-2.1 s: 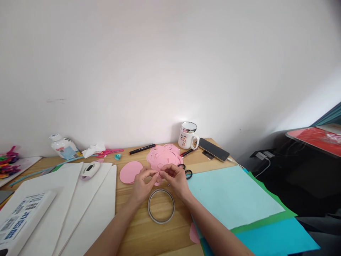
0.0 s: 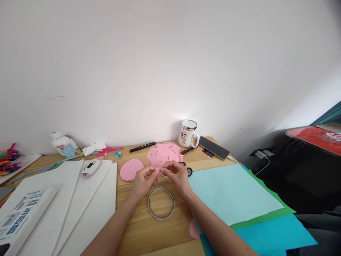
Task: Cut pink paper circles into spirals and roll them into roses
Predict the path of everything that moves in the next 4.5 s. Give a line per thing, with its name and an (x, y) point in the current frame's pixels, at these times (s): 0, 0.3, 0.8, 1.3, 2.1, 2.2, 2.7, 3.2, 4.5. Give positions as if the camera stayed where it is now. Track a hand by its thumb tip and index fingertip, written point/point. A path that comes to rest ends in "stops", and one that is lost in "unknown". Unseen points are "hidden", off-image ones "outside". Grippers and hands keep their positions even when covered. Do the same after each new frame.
left hand: (161, 170)/(161, 175) (158, 168)/(159, 173) (159, 170)/(161, 174) (158, 169)/(159, 173) (160, 171)/(161, 168) (161, 171)/(161, 168) (160, 171)/(161, 168) (160, 172)/(160, 168) (159, 171)/(160, 176)

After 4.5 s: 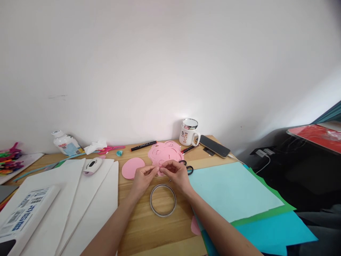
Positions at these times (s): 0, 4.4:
right hand: (160, 169)/(163, 167) (207, 146)/(212, 137)

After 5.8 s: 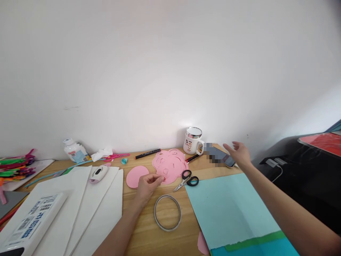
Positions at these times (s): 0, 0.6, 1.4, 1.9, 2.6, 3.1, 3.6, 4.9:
pink paper spiral rose: (164, 174) (164, 179) (166, 181) stops
left hand: (164, 178)/(165, 180) (165, 179)/(166, 180) (168, 178)/(168, 183) (167, 177)/(167, 186) (168, 179)/(168, 187) (169, 180)/(170, 181) (167, 177)/(167, 179) (168, 178)/(168, 178)
right hand: (221, 141)/(224, 144) (164, 185)/(162, 178) (169, 182)/(167, 182) (170, 182)/(167, 183) (171, 182)/(169, 184) (168, 182)/(169, 183) (164, 189)/(166, 177) (169, 180)/(171, 175)

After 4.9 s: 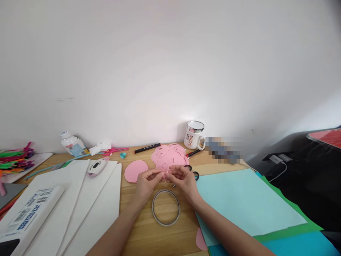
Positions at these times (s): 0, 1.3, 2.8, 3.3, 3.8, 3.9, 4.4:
right hand: (167, 175)/(169, 171) (165, 175)/(166, 176) (165, 176)/(165, 179) (168, 177)/(170, 182) stops

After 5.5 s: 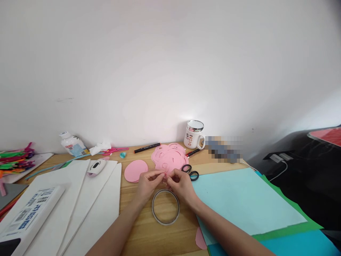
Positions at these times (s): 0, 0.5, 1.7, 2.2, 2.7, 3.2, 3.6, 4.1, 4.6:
pink paper spiral rose: (166, 175) (158, 169) (157, 169) (158, 168) (161, 170) (159, 168) (164, 167) stops
black-handled scissors: (187, 175) (187, 175) hidden (182, 212) (172, 203) (171, 182) (177, 176) (177, 178) (175, 182)
thin roll of tape: (166, 207) (166, 207) (166, 207) (166, 207) (161, 196) (160, 177) (162, 180) (160, 180) (160, 182)
left hand: (166, 175)/(168, 173) (158, 168)/(158, 165) (157, 171)/(160, 167) (157, 170)/(159, 167) (161, 172)/(163, 169) (158, 171)/(161, 169) (163, 172)/(165, 171) (162, 172)/(164, 170) (161, 171)/(162, 169)
right hand: (165, 177)/(169, 182) (172, 167)/(172, 168) unknown

